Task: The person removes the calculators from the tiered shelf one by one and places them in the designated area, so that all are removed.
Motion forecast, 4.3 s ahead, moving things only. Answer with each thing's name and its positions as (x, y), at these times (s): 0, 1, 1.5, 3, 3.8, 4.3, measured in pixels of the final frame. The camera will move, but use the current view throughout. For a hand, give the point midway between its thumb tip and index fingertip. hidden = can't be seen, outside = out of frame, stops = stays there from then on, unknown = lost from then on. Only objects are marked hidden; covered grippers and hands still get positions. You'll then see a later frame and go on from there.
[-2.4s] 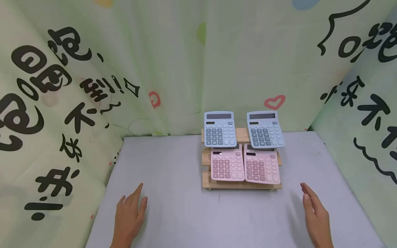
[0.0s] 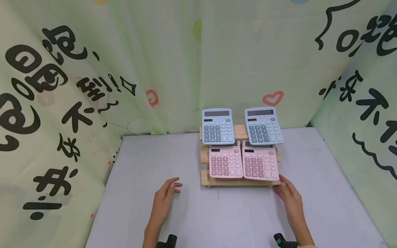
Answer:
left hand: (183, 179) (198, 178) (202, 174) (213, 167) (218, 165) (218, 163)

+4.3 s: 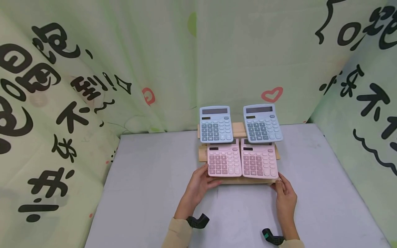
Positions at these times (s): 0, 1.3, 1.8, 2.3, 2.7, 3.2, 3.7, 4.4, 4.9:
pink calculator: (224, 158) (224, 158) (223, 159) (222, 161) (221, 164) (220, 167) (218, 170) (208, 171) (197, 168)
left hand: (217, 161) (220, 163) (219, 164) (217, 165) (216, 168) (215, 171) (213, 175) (204, 177) (194, 175)

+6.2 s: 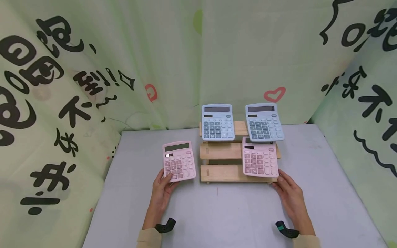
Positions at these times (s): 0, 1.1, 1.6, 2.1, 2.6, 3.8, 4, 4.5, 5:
left hand: (177, 168) (177, 169) (176, 168) (176, 166) (175, 164) (171, 165) (171, 165) (170, 167) (168, 168)

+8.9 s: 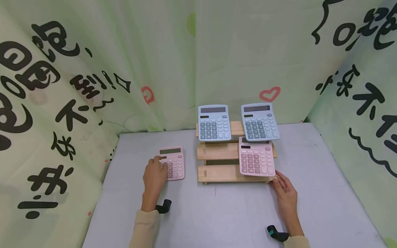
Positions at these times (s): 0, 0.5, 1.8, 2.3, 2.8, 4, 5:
left hand: (169, 159) (174, 155) (186, 142) (194, 138) (202, 138) (205, 139) (201, 136)

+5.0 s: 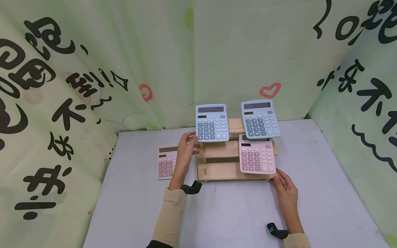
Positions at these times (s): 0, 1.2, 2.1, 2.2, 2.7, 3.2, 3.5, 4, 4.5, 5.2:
light blue calculator: (212, 123) (212, 123) (209, 125) (209, 126) (209, 128) (209, 128) (209, 129) (209, 133) (207, 137) (196, 140)
left hand: (201, 134) (203, 129) (202, 132) (202, 132) (203, 136) (203, 136) (203, 137) (203, 139) (201, 144) (190, 148)

